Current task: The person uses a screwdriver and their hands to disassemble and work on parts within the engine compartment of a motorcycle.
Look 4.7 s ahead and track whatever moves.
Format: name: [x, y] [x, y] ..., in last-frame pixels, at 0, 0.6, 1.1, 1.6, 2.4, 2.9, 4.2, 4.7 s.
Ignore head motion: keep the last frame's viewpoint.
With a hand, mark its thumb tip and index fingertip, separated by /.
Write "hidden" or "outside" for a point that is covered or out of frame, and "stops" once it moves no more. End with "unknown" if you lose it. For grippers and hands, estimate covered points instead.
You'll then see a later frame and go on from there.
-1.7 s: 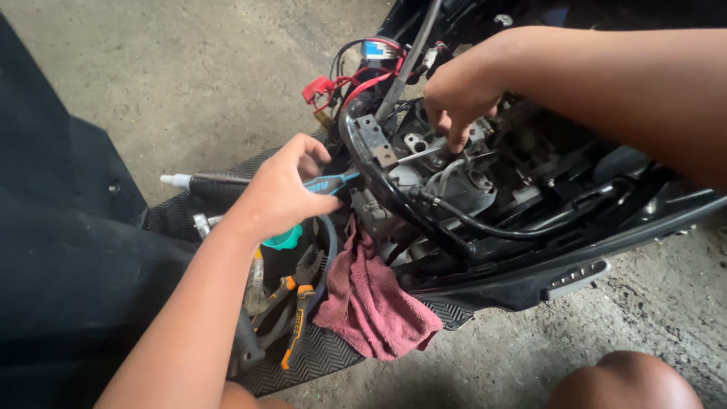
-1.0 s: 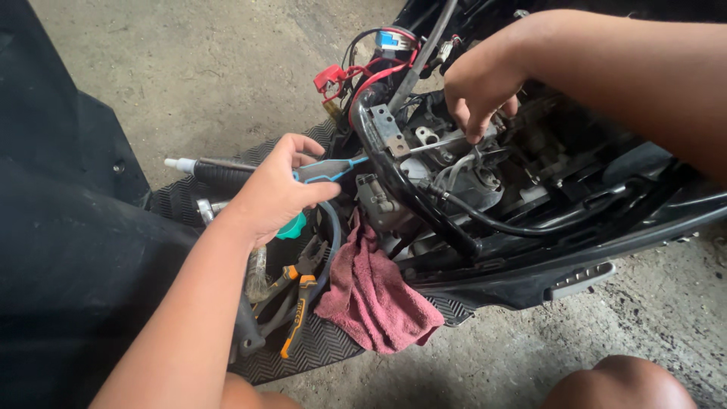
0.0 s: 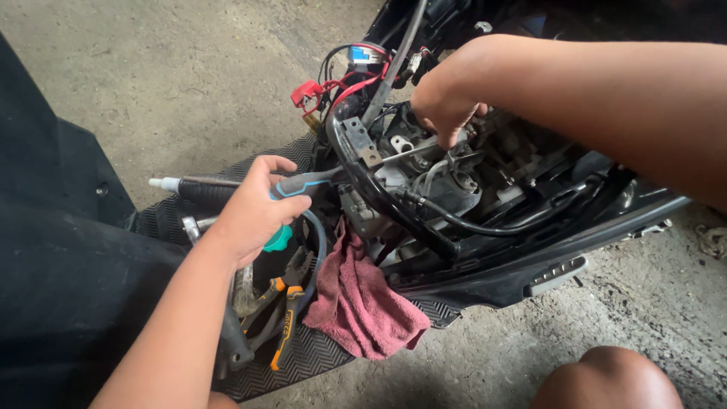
left hand: [308, 200]/[297, 174] [306, 191]/[294, 168] [292, 171]/[294, 171] [295, 168]/[294, 173] [307, 183]/[297, 165] [286, 162]/[294, 171] [290, 170]/[282, 161] [284, 163]/[297, 177]
right hand: [451, 147]/[450, 130] [453, 142]/[464, 123] [454, 143]/[465, 125] [452, 145]/[465, 125] [457, 143]/[464, 122] [452, 141]/[446, 127] [456, 119]/[468, 113] [455, 122]/[459, 114]

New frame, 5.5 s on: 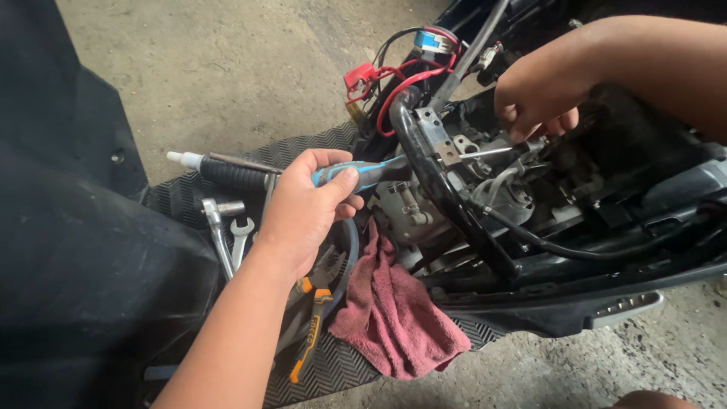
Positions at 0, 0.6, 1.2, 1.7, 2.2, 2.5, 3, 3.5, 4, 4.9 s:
blue and grey screwdriver: [381, 172] [383, 170] [377, 169] [387, 185] [375, 171] [366, 168] [356, 181] [373, 170] [370, 176] [343, 165]
left hand: [351, 168]/[349, 162] [351, 156]/[348, 167] [341, 167]/[330, 156] [342, 159]/[333, 169] [332, 158]/[330, 171] [329, 162]/[332, 173] [317, 175]/[323, 178] [337, 175]/[333, 159] [340, 176]/[335, 164] [293, 159]/[289, 148]
right hand: [511, 136]/[524, 133] [513, 128]/[529, 128] [519, 120]/[518, 130] [532, 136]/[535, 128] [510, 138]/[526, 130] [518, 140]/[529, 128] [514, 143]/[505, 130] [515, 146]/[503, 133] [506, 148]/[500, 135] [519, 113]/[505, 120]

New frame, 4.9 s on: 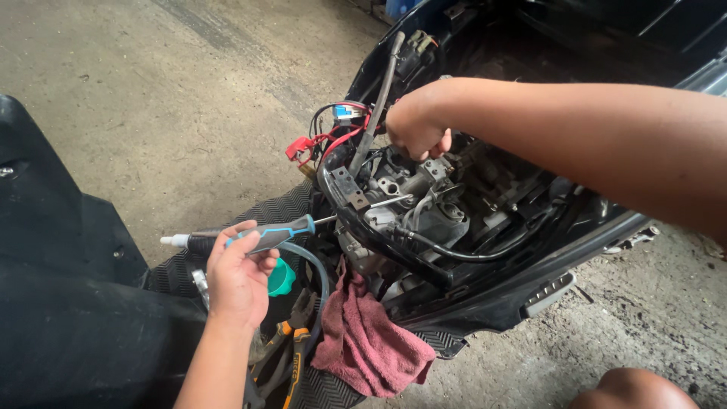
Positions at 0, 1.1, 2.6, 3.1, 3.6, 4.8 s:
blue and grey screwdriver: [294, 228] [289, 229] [184, 266] [187, 280] [159, 282] [346, 44]
left hand: [251, 235]/[250, 225] [243, 237]/[243, 225] [105, 259]/[121, 266] [107, 256]/[122, 259] [165, 245]/[147, 254] [361, 96]/[193, 49]
right hand: [424, 157]/[419, 163] [436, 171]/[436, 173] [380, 133]/[364, 133] [321, 312]/[319, 303] [316, 311]/[313, 306] outside

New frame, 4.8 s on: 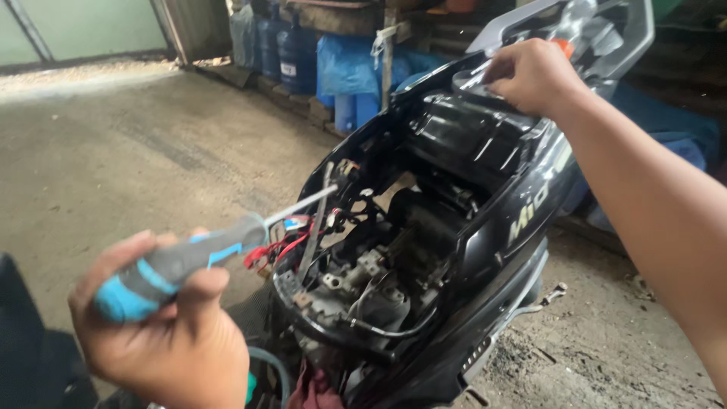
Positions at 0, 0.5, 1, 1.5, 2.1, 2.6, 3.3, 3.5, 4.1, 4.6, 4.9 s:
blue and grey screwdriver: [227, 241] [254, 266] [283, 260] [343, 242] [351, 248] [345, 232] [190, 404] outside outside outside outside
black throttle cable with metal end: [382, 333] [382, 333] [382, 333] [382, 333] [406, 342] [388, 338] stops
left hand: [221, 279]/[143, 250] [228, 278]/[191, 273] [265, 277]/[221, 267] [369, 282]/[319, 251] [376, 296]/[366, 293] [368, 262]/[346, 259] outside outside outside [356, 336]/[345, 315] [388, 292]/[388, 269]
right hand: [494, 87]/[488, 76] [505, 101]/[500, 91] [467, 83]/[471, 75] [365, 244]/[349, 239] [366, 260]/[366, 248] [364, 234]/[346, 229] [560, 238]/[554, 243] [541, 296]/[538, 300] [480, 308]/[475, 288] [414, 278]/[408, 264] [408, 282]/[402, 269]

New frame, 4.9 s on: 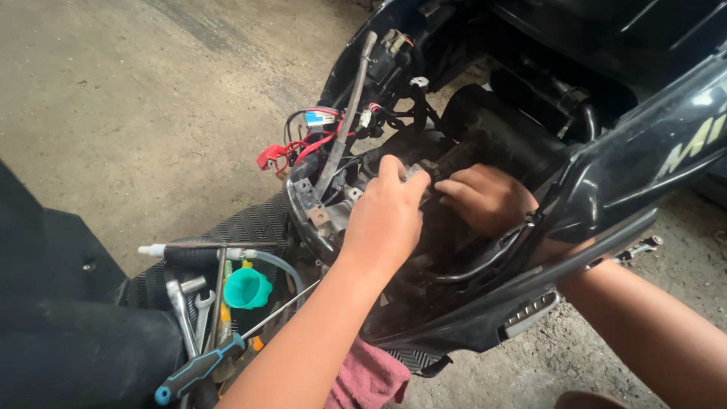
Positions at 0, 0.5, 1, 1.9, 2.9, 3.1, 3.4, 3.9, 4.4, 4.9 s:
black throttle cable with metal end: [437, 277] [437, 277] [409, 273] [384, 274] [380, 278] [382, 277] [386, 280] [389, 280] [395, 278] [401, 279]
left hand: [419, 214]/[423, 184] [410, 207]/[417, 200] [392, 222]/[375, 207] [384, 220]/[384, 220] [384, 218]/[390, 223] [386, 220]/[391, 223] [386, 224]/[390, 224] [393, 224]/[396, 225] [398, 231]/[399, 228] [398, 229]/[401, 231]
right hand: [445, 203]/[440, 186] [630, 158]/[638, 107] [432, 192]/[426, 187] [420, 202]/[428, 191] [433, 211]/[439, 208] [427, 203]/[440, 207] [436, 203]/[443, 205] [425, 211]/[444, 217] [438, 213]/[448, 216] [428, 210]/[446, 214]

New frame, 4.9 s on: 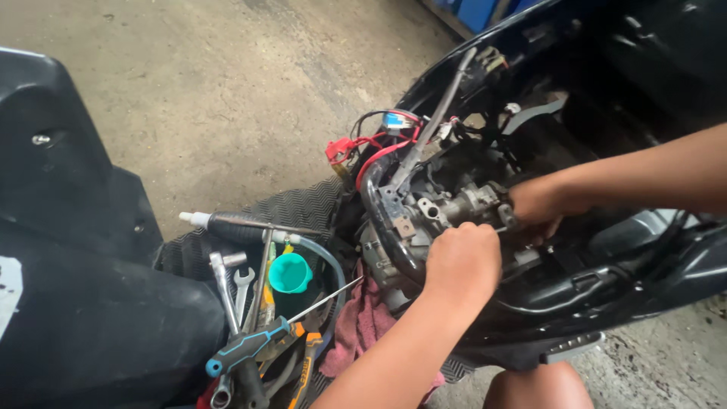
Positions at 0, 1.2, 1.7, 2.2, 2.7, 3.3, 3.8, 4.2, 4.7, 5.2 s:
black throttle cable with metal end: [520, 309] [527, 315] [530, 321] [534, 321] [532, 320] [522, 320] [522, 318] [520, 317] [524, 323] [524, 325]
left hand: [483, 249]/[483, 251] [485, 248]/[485, 250] [489, 250]/[486, 250] [486, 256]/[487, 254] [487, 254]/[486, 251] [495, 246]/[480, 237] [510, 264]/[487, 248] [518, 271]/[495, 246] [510, 272]/[491, 260] [524, 283]/[502, 258]
right hand: [499, 232]/[518, 240] [507, 237]/[521, 243] [535, 240]/[525, 232] [509, 239]/[522, 242] [529, 250]/[526, 250] [538, 239]/[538, 238] [533, 221]/[532, 213] [545, 214]/[510, 216] [560, 234]/[527, 243] [561, 223]/[516, 240]

